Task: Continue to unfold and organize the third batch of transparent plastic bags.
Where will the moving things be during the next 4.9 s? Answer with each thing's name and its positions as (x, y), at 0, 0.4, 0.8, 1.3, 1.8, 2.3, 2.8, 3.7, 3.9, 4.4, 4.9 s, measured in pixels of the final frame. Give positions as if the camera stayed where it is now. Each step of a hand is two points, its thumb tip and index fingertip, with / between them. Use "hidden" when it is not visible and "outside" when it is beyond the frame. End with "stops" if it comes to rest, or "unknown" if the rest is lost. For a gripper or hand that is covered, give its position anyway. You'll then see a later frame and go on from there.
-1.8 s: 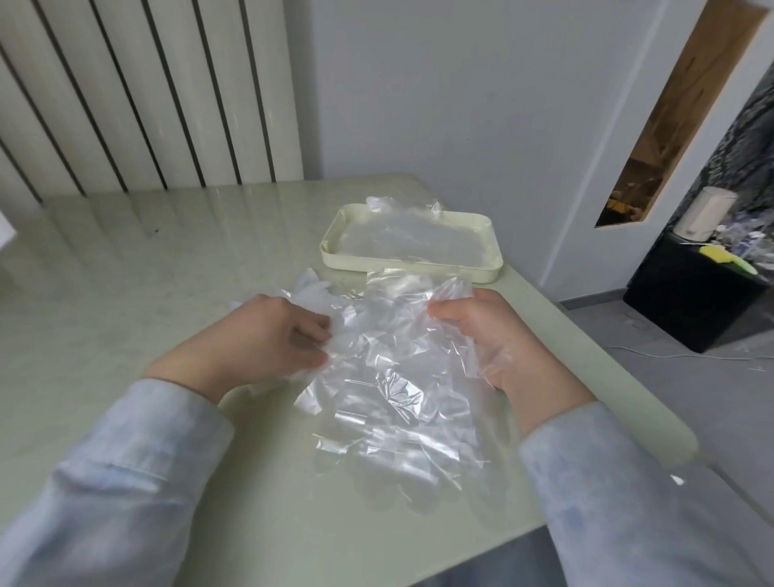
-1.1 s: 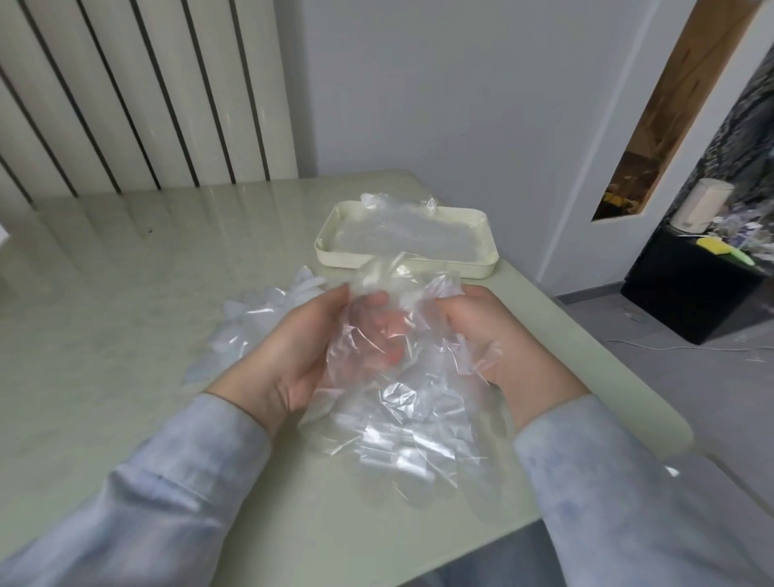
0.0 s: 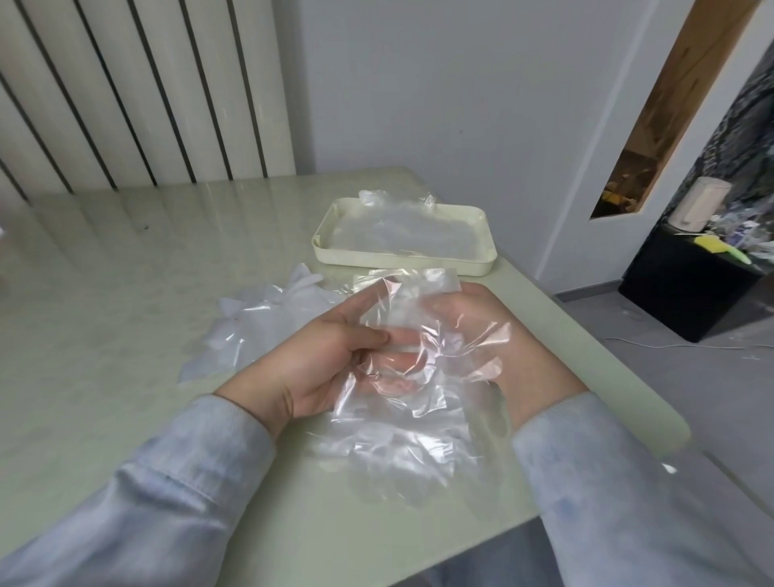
bunch of clear plastic gloves: (409, 409) (407, 395) (404, 385) (403, 381) (405, 381) (402, 380) (410, 394) (410, 399) (413, 396) (413, 391) (411, 388)
clear plastic glove: (409, 357) (400, 362) (392, 369) hidden hidden hidden hidden hidden hidden hidden hidden
clear plastic glove: hidden hidden hidden hidden hidden (303, 333) (355, 363) (389, 377) (398, 384) (403, 382) (403, 380)
left hand: (385, 338)/(401, 284) (383, 303)/(407, 295) (359, 283)/(371, 277) (368, 303)/(354, 266) (326, 358)/(321, 344) (307, 284)/(307, 297) (357, 268)/(404, 311) (403, 343)/(403, 346) (417, 323)/(407, 322) (395, 296)/(394, 290) (402, 293)/(401, 283)
right hand: (418, 306)/(414, 297) (396, 305)/(402, 307) (403, 319)/(403, 304) (411, 304)/(413, 301) (411, 302)/(418, 300) (411, 305)/(418, 299) (414, 309)/(414, 303) (408, 308)/(409, 305) (406, 314)/(407, 308) (403, 284)/(411, 299) (391, 298)/(398, 300)

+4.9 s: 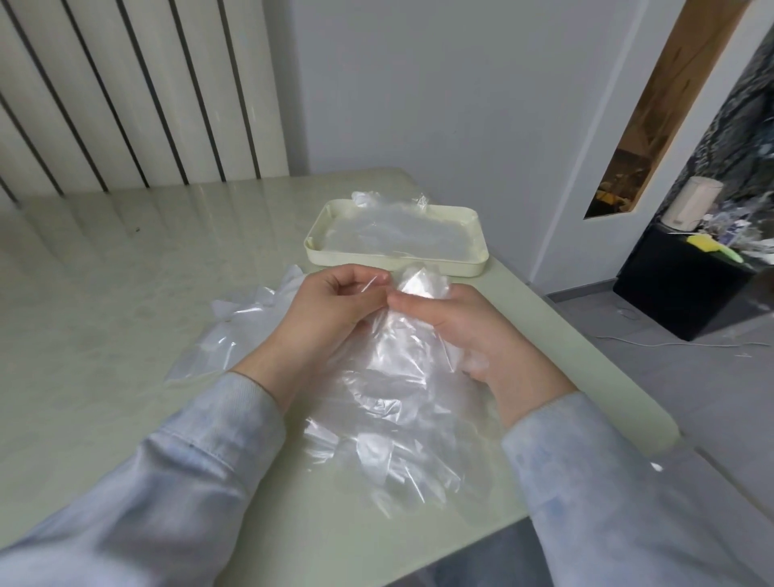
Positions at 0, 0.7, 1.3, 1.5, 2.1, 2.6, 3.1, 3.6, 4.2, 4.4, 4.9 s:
clear plastic glove: hidden hidden (284, 318) (299, 289) (355, 363) (357, 365) (358, 365) (362, 363) (373, 370) (374, 370) (369, 333)
left hand: (392, 295)/(390, 285) (308, 347)/(301, 331) (273, 262)/(287, 286) (275, 234)/(306, 249) (373, 377)/(352, 276) (361, 318)/(367, 293) (347, 316)/(343, 270) (342, 325)/(354, 314) (387, 336)/(391, 329) (380, 313)/(382, 325) (361, 277)/(400, 290)
right hand: (381, 300)/(388, 302) (397, 313)/(404, 305) (396, 312)/(400, 309) (395, 311)/(399, 305) (401, 312)/(401, 309) (398, 313)/(398, 308) (401, 309)/(406, 311) (399, 311)/(402, 311) (396, 313)/(397, 308) (392, 308)/(397, 305) (396, 316)/(392, 311)

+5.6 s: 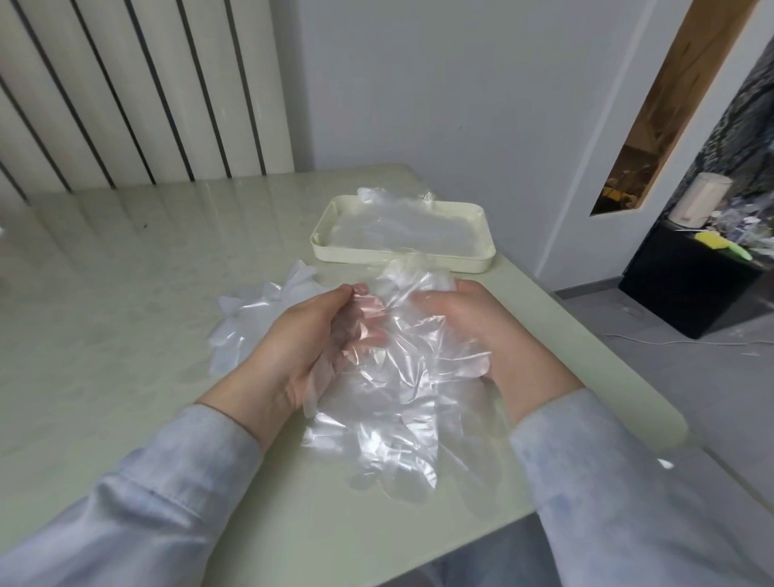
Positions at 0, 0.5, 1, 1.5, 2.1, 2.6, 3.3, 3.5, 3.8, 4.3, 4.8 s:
bunch of clear plastic gloves: (411, 390) (406, 388) (400, 381) (397, 384) (410, 389) (409, 390) (409, 395) (410, 392) (407, 386) (398, 385) (393, 386)
clear plastic glove: hidden hidden hidden (300, 317) (336, 371) (340, 378) (360, 396) (380, 379) (383, 372) hidden hidden
left hand: (351, 291)/(371, 292) (359, 297)/(376, 298) (305, 345)/(302, 348) (287, 266)/(294, 281) (364, 285)/(364, 273) (360, 298)/(384, 268) (406, 297)/(417, 293) (391, 294)/(396, 289) (389, 270)/(390, 270) (317, 299)/(341, 272) (303, 318)/(314, 320)
right hand: (398, 299)/(405, 301) (406, 305)/(402, 301) (408, 302)/(412, 301) (406, 301)/(409, 301) (407, 310)/(404, 305) (408, 302)/(410, 303) (400, 312)/(397, 308) (394, 303)/(400, 301) (416, 249)/(410, 280) (403, 309)/(407, 308) (402, 307)/(405, 305)

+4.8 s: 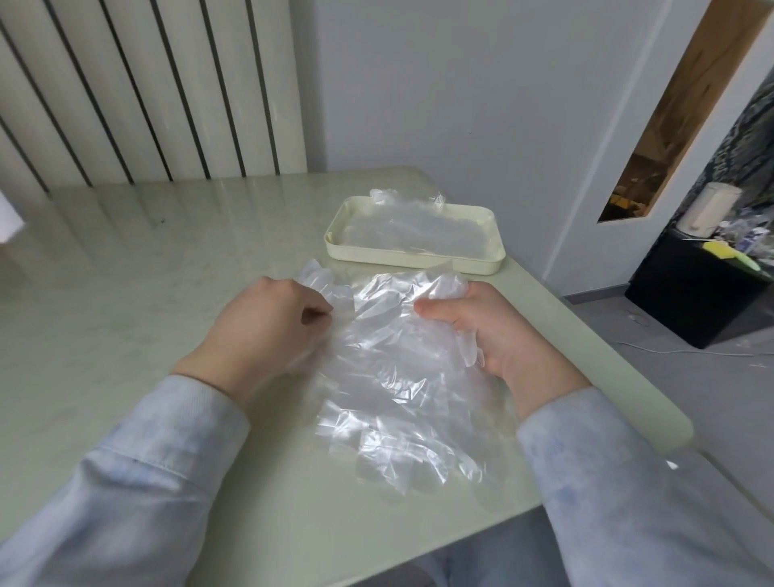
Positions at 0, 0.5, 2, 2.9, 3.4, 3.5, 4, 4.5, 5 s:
bunch of clear plastic gloves: (405, 381) (414, 387) (415, 384) (404, 376) (403, 377) (405, 376) (423, 387) stops
clear plastic glove: (314, 333) (344, 337) (398, 369) hidden hidden hidden hidden hidden hidden
clear plastic glove: hidden hidden hidden (311, 324) (306, 326) (304, 312) (361, 353) (369, 358) (383, 364)
left hand: (319, 313)/(329, 315) (373, 270)/(397, 272) (380, 297)/(401, 291) (313, 299)/(329, 291) (306, 295)/(302, 314) (297, 258)/(300, 278) (367, 270)/(403, 293) (369, 290)/(385, 291) (384, 295)/(397, 277)
right hand: (415, 305)/(418, 303) (417, 308)/(414, 305) (437, 254)/(432, 280) (415, 306)/(421, 299) (415, 304)/(418, 299) (415, 304)/(419, 298) (420, 313)/(419, 305) (423, 315)/(422, 306) (429, 313)/(417, 305)

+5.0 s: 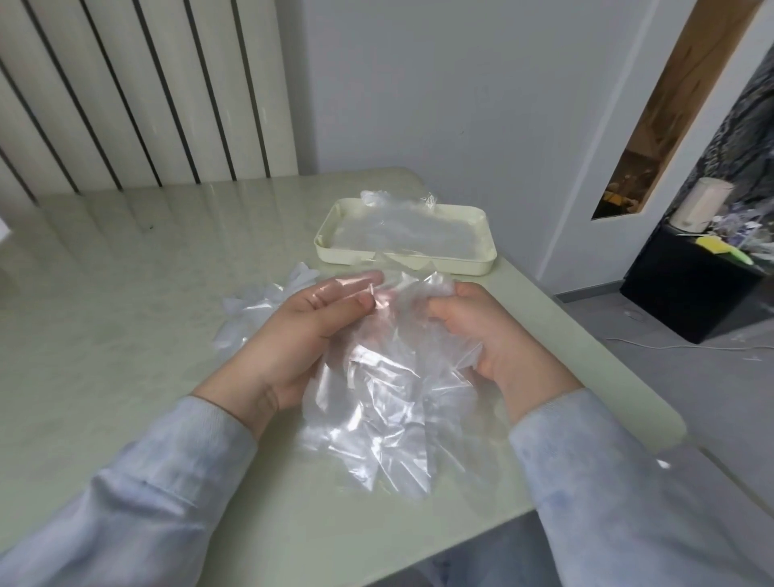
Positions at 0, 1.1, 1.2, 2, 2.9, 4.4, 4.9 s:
bunch of clear plastic gloves: (411, 390) (403, 390) (401, 387) (398, 385) (405, 395) (399, 387) (396, 386)
clear plastic glove: hidden hidden hidden (257, 278) (369, 365) (379, 369) hidden
left hand: (372, 299)/(385, 280) (374, 307)/(379, 317) (372, 309)/(368, 314) (251, 197)/(284, 180) (375, 308)/(384, 292) (380, 305)/(358, 270) (375, 316)/(376, 289)
right hand: (420, 315)/(407, 307) (392, 287)/(392, 303) (391, 302)/(393, 302) (394, 315)/(404, 310) (410, 315)/(402, 309) (405, 314)/(404, 304) (399, 316)/(396, 302)

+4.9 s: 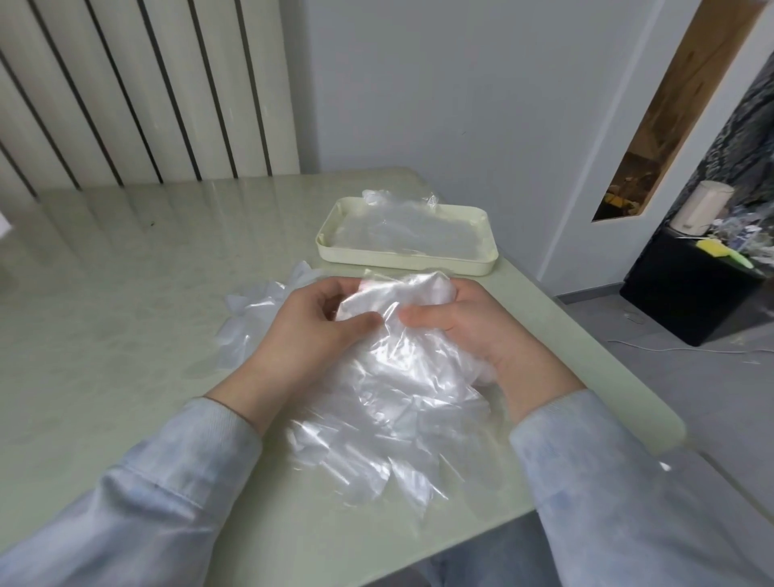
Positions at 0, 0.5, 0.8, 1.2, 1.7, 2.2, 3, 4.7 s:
bunch of clear plastic gloves: (397, 385) (395, 380) (397, 382) (400, 390) (398, 391) (399, 390) (401, 394) (408, 396)
clear plastic glove: hidden hidden (299, 330) (337, 314) (356, 370) (362, 372) (371, 367) (392, 359)
left hand: (376, 315)/(377, 288) (315, 329)/(306, 341) (300, 295)/(291, 316) (333, 260)/(361, 275) (384, 351)/(374, 297) (386, 331)/(386, 289) (366, 310)/(386, 298) (380, 301)/(382, 284)
right hand: (400, 315)/(397, 301) (399, 314)/(409, 305) (400, 315)/(411, 305) (405, 319)/(407, 305) (405, 319)/(409, 306) (406, 316)/(407, 305) (414, 322)/(403, 310) (400, 317)/(395, 309)

